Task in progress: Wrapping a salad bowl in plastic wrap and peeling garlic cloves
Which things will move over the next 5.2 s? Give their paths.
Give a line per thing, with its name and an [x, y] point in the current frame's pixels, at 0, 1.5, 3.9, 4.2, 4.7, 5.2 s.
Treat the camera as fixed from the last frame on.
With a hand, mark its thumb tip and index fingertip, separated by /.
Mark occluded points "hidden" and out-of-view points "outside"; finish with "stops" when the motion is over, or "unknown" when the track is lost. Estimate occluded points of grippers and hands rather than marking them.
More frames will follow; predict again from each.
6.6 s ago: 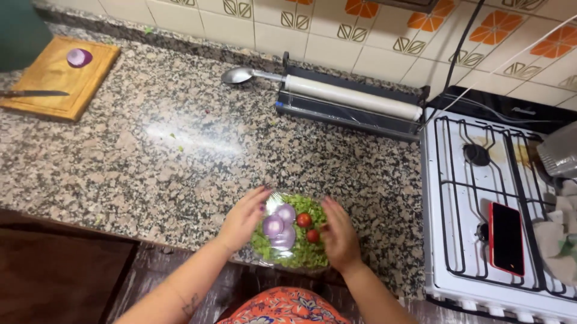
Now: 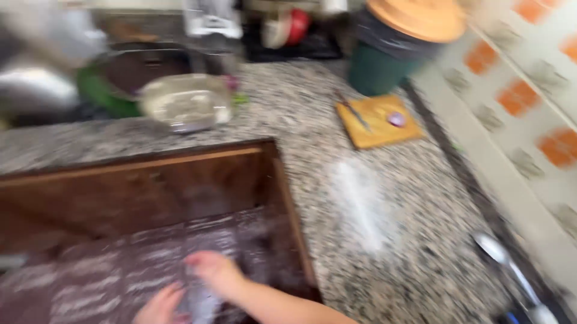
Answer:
small steel pot: hidden hidden [216, 58] [216, 60] [253, 67] [321, 152]
left hand: [196, 316]/[191, 286] outside [205, 64]/[207, 57] [205, 62]/[209, 58] [232, 64]/[247, 59] [306, 121]/[314, 123]

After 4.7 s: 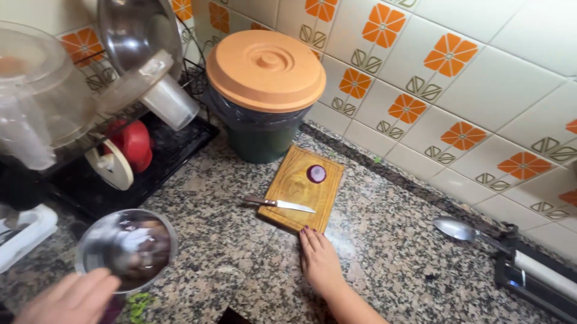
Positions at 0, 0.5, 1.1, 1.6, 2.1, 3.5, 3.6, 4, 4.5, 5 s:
small steel pot: [126, 251] [293, 281] [299, 281] stops
wooden-handled knife: [279, 204] [279, 204] [286, 222] [293, 220] [284, 212] [303, 212] [302, 213] [302, 214] [307, 213] [311, 211]
left hand: [100, 307]/[119, 279] [273, 302]/[282, 294] [263, 228]/[264, 227] [276, 224]/[282, 225] [272, 218]/[278, 214] [304, 221]/[291, 218] [303, 221]/[291, 218] [301, 218]/[292, 218] stops
right hand: [304, 253]/[302, 232] [335, 265]/[327, 248] [287, 295]/[289, 280] [288, 295]/[291, 290] [292, 288]/[284, 285] [303, 221]/[303, 216] [303, 220]/[303, 216] [302, 220]/[302, 216] [305, 220]/[305, 217] [308, 220]/[310, 218]

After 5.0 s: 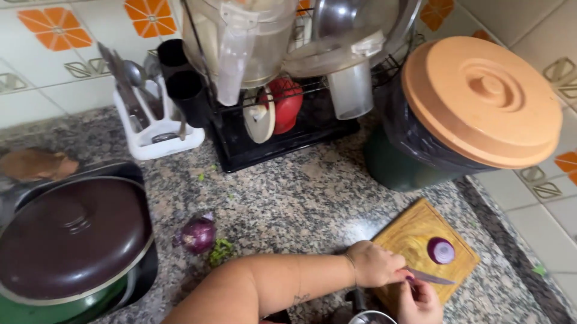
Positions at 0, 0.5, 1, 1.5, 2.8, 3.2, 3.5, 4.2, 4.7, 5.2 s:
wooden-handled knife: [417, 274] [416, 265] [424, 263] [430, 272] hidden hidden hidden [302, 228] [326, 227] [341, 229]
round orange bin lid: [482, 99] [482, 99] [482, 99] [482, 99] [467, 147] [306, 221] [319, 216] stops
garlic clove: [411, 283] [409, 275] [410, 270] hidden [434, 321] [433, 320] [431, 317] [328, 237] [338, 239] [346, 241]
left hand: [409, 274]/[393, 266] [413, 269]/[391, 265] [420, 266]/[394, 267] [438, 279]/[408, 275] [504, 226]/[512, 102] [262, 229]/[282, 212] [275, 220]/[269, 221] [324, 241]/[326, 230] [334, 242]/[340, 232] [340, 244]/[344, 236]
right hand: [404, 279]/[408, 277] [400, 271]/[404, 275] [399, 271]/[405, 268] [407, 277]/[403, 278] [434, 323]/[435, 311] outside/[433, 313] [431, 323]/[433, 311] [329, 234]/[331, 229] [345, 237]/[344, 234] [348, 250]/[354, 249]

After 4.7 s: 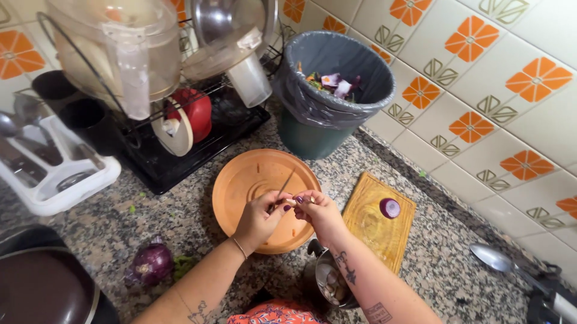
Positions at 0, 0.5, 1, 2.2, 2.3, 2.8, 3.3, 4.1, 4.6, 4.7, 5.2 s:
wooden-handled knife: [279, 195] [291, 193] [292, 198] [270, 188] [263, 187] [257, 206] [276, 206] [262, 189] [247, 190] [246, 191] [294, 187]
garlic clove: [291, 202] [297, 202] [295, 205] [285, 204] [280, 202] [270, 207] [283, 211] [281, 204] [272, 198] [269, 197] [319, 200]
left hand: [289, 204]/[291, 194] [294, 205]/[295, 197] [294, 205]/[293, 200] [291, 205]/[291, 193] [285, 205]/[286, 192] [279, 211]/[276, 199] [274, 212]/[275, 203] [286, 201]/[283, 192] [271, 195]/[275, 192] [265, 195]/[271, 195] [308, 201]/[301, 201]
right hand: [296, 200]/[294, 198] [302, 207]/[307, 204] [296, 207]/[306, 206] [303, 202]/[301, 201] [306, 201]/[303, 200] [291, 213]/[293, 215] [285, 208]/[282, 203] [291, 201]/[290, 197] [298, 202]/[292, 195] [295, 204]/[291, 199] [326, 206]/[325, 192]

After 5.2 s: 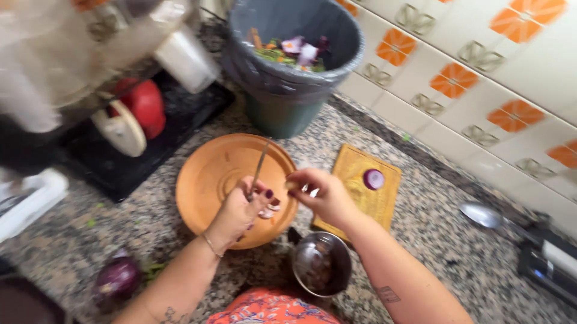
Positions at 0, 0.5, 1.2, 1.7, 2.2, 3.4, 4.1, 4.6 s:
wooden-handled knife: [255, 178] [261, 209] [222, 217] [217, 217] [218, 218] [229, 181] [233, 177] [237, 173]
garlic clove: [290, 185] [356, 204] stops
left hand: [272, 192]/[266, 192] [267, 229]/[262, 223] [229, 238]/[223, 237] [223, 238]/[217, 236] [220, 234]/[216, 234] [233, 196]/[224, 195] [234, 188]/[237, 191] [236, 183]/[246, 189]
right hand: [294, 194]/[291, 179] [360, 219]/[358, 202] [309, 271]/[314, 267] [314, 276]/[305, 263] [311, 269]/[306, 269] [238, 195]/[234, 186] [240, 191]/[238, 181] [242, 186]/[238, 180]

